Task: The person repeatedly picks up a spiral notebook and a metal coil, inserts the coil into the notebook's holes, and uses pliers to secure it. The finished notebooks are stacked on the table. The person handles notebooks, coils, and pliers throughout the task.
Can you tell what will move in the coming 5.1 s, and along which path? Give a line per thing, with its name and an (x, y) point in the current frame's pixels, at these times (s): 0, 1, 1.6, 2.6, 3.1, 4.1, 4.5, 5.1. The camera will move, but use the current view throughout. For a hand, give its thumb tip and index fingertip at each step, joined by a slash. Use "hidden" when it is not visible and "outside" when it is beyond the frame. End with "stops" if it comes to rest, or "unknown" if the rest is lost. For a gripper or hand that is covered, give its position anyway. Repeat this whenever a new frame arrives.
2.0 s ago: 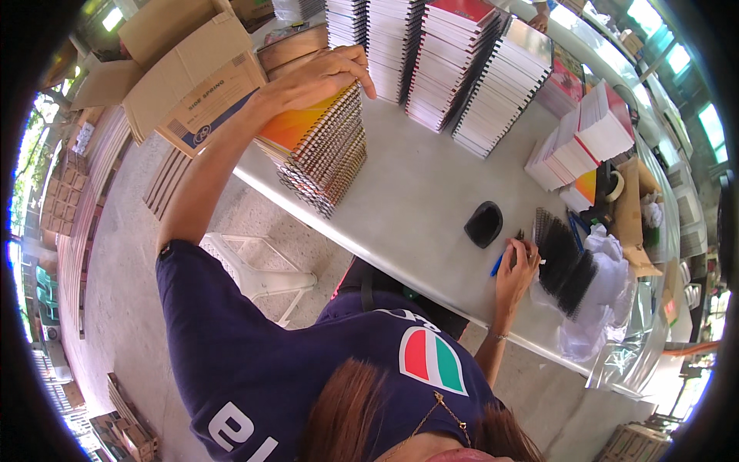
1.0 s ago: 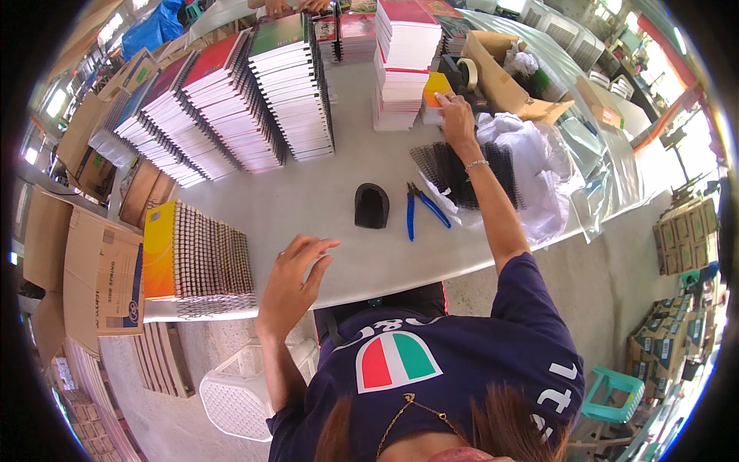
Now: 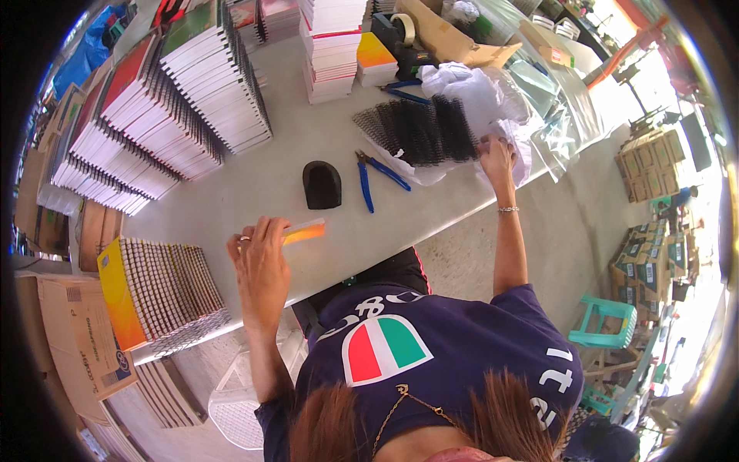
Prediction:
black metal coil: (477, 148) (355, 205) (352, 207) (359, 229) (353, 233) (350, 239) (346, 244) (330, 238)
black rounded pad tool: (322, 185) (322, 185) (322, 185) (324, 182) (325, 217) (322, 223) (319, 235) (293, 224)
left hand: (282, 244)/(284, 226) (326, 223)/(299, 221) (324, 223)/(302, 218) (307, 232)/(263, 219) (306, 232)/(264, 219) (317, 239)/(265, 212) (321, 244)/(264, 208) (325, 248)/(269, 208)
right hand: (483, 146)/(484, 139) (340, 214)/(339, 201) (337, 221)/(334, 211) (341, 208)/(329, 182) (338, 228)/(332, 217) (355, 230)/(350, 222) (340, 248)/(335, 230) (320, 244)/(322, 227)

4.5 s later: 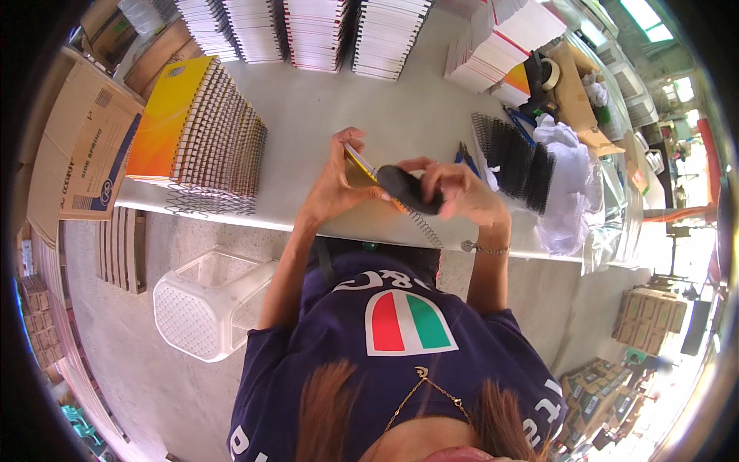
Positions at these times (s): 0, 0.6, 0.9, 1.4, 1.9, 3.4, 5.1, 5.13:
yellow-orange notebook: (371, 176) (375, 181) (379, 182) (387, 162) (390, 165) (388, 174) (160, 114) (160, 114)
black metal coil: (410, 213) (400, 198) (391, 188) (397, 147) (397, 150) (394, 154) hidden hidden
black rounded pad tool: (408, 188) (385, 164) (389, 154) (395, 137) stops
blue-handled pliers: (465, 158) (465, 158) (465, 158) (458, 168) (483, 162) (424, 213) (461, 172) (461, 172)
left hand: (388, 198)/(357, 133) (389, 203)/(362, 136) (389, 201)/(366, 136) (371, 158)/(357, 141) (368, 161)/(358, 154) (363, 184)/(358, 174) (131, 216)/(108, 216) (153, 213)/(126, 211)
right hand: (422, 211)/(420, 194) (400, 196)/(405, 184) (392, 180)/(409, 169) (440, 157)/(461, 138) (467, 173)/(493, 157) (404, 198)/(397, 193) (509, 64)/(526, 76) (510, 68)/(527, 78)

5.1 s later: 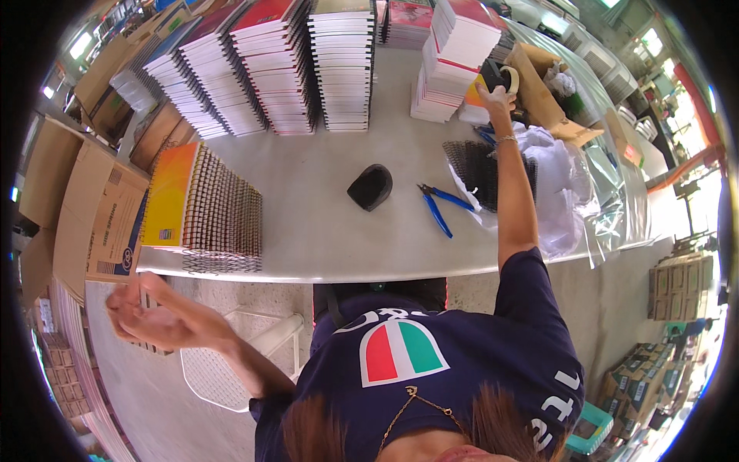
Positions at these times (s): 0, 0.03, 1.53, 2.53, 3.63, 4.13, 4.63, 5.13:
yellow-orange notebook: (477, 94) (478, 92) (366, 229) (347, 225) stops
black metal coil: hidden hidden (535, 205) (545, 203) (421, 222) (419, 225) (418, 224) (423, 215)
left hand: (157, 275)/(137, 275) (174, 272)/(152, 271) (357, 230)/(367, 213) (386, 232)/(362, 224) (384, 232)/(368, 222) (383, 232)/(368, 220) (381, 225)/(367, 214) (363, 219)/(327, 195)
right hand: (476, 83)/(495, 90) (477, 87)/(497, 92) (535, 204)/(540, 202) (548, 201)/(552, 203) (399, 229)/(397, 217) (400, 231)/(399, 222) (396, 227)/(398, 220) (393, 217)/(395, 214)

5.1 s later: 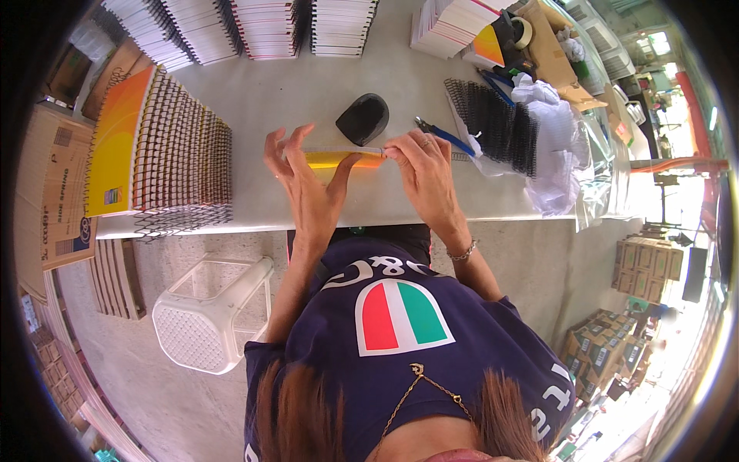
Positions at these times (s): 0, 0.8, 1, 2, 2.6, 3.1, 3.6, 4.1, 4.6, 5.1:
yellow-orange notebook: (335, 159) (325, 161) (322, 161) (324, 167) (330, 169) (330, 168) (354, 147) (359, 152) stops
black metal coil: (424, 155) (391, 182) (382, 184) (375, 191) (370, 187) (352, 176) (361, 128) (367, 137) (355, 134) (358, 134)
black rounded pad tool: (363, 119) (374, 151) (376, 156) (350, 150) (341, 150) (338, 138) (343, 118) stops
blue-handled pliers: (440, 135) (440, 135) (440, 135) (440, 135) (440, 135) (440, 135) (430, 132) (401, 174) (361, 191) (348, 199)
left hand: (352, 155)/(312, 126) (344, 173)/(299, 138) (341, 172)/(299, 138) (341, 181)/(298, 117) (348, 185)/(308, 119) (345, 181)/(307, 116) (332, 150)/(321, 133) (335, 158)/(328, 152) (331, 163)/(325, 156) (328, 169)/(327, 160)
right hand: (388, 155)/(390, 151) (390, 174)/(377, 156) (389, 185)/(380, 167) (367, 193)/(359, 173) (355, 175)/(347, 157) (346, 178)/(339, 158) (418, 142)/(431, 114) (396, 188)/(402, 155) (361, 208)/(359, 173) (350, 210)/(344, 177)

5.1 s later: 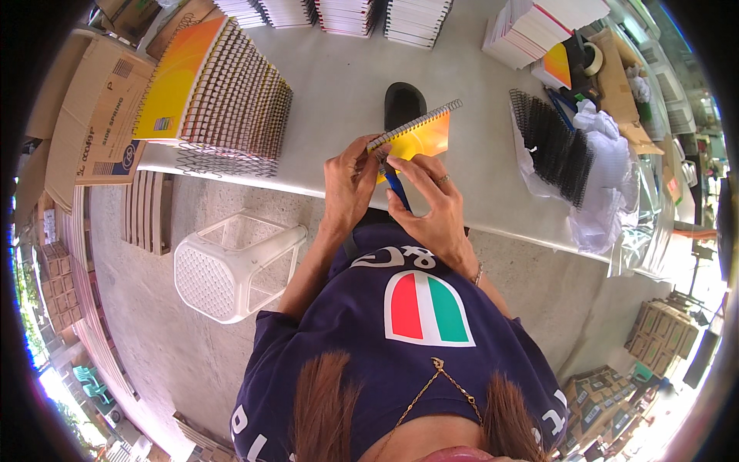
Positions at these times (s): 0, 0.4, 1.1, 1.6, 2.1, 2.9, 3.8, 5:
yellow-orange notebook: (413, 141) (414, 140) (300, 97) (124, 70) (183, 92) (174, 77) stops
yellow-orange notebook: (557, 64) (557, 64) (557, 64) (557, 64) (557, 64) (556, 59) (431, 165) (387, 152)
black metal coil: (416, 122) (414, 122) (280, 67) (145, 47) hidden hidden hidden hidden
black metal coil: hidden hidden hidden hidden hidden hidden (580, 172) (482, 159)
blue-handled pliers: (393, 179) (397, 182) (486, 144) (484, 144) (485, 152) (492, 150) stops
left hand: (380, 149)/(381, 141) (375, 156)/(381, 140) (238, 138)/(227, 118) outside (230, 16)/(256, 15) (412, 140)/(431, 114) (418, 147)/(432, 133) (426, 163)/(407, 143)
right hand: (392, 194)/(394, 159) (395, 196)/(393, 164) (479, 147)/(485, 131) (478, 149)/(483, 133) (485, 147)/(488, 132) (550, 81)/(549, 67) (571, 172)/(574, 169) (470, 156)/(471, 140)

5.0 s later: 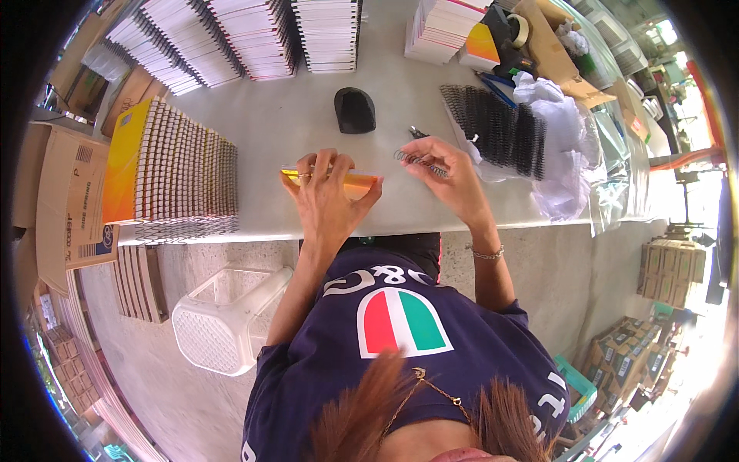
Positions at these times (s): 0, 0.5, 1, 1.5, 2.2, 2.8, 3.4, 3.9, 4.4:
yellow-orange notebook: (333, 182) (332, 178) (330, 175) (331, 174) (313, 169) (319, 170) (328, 178) (328, 174) (337, 173)
black metal coil: (423, 164) (410, 169) (415, 168) (407, 186) (387, 200) (399, 202) (393, 198) (403, 200) (378, 193)
black rounded pad tool: (354, 111) (354, 111) (354, 111) (354, 111) (367, 164) (366, 178) (365, 157) (344, 192) (344, 174)
left hand: (373, 183)/(349, 170) (374, 182)/(356, 170) (366, 176)/(347, 158) (362, 184)/(320, 157) (343, 180)/(302, 147) (351, 184)/(313, 150) (352, 189)/(312, 153) (353, 192)/(318, 159) (337, 178)/(314, 141)
right hand: (410, 165)/(407, 149) (392, 179)/(388, 165) (387, 170)/(388, 164) (385, 172)/(381, 160) (390, 183)/(383, 163) (396, 181)/(390, 172) (380, 174)/(386, 162) (386, 213)/(374, 193) (375, 193)/(363, 174)

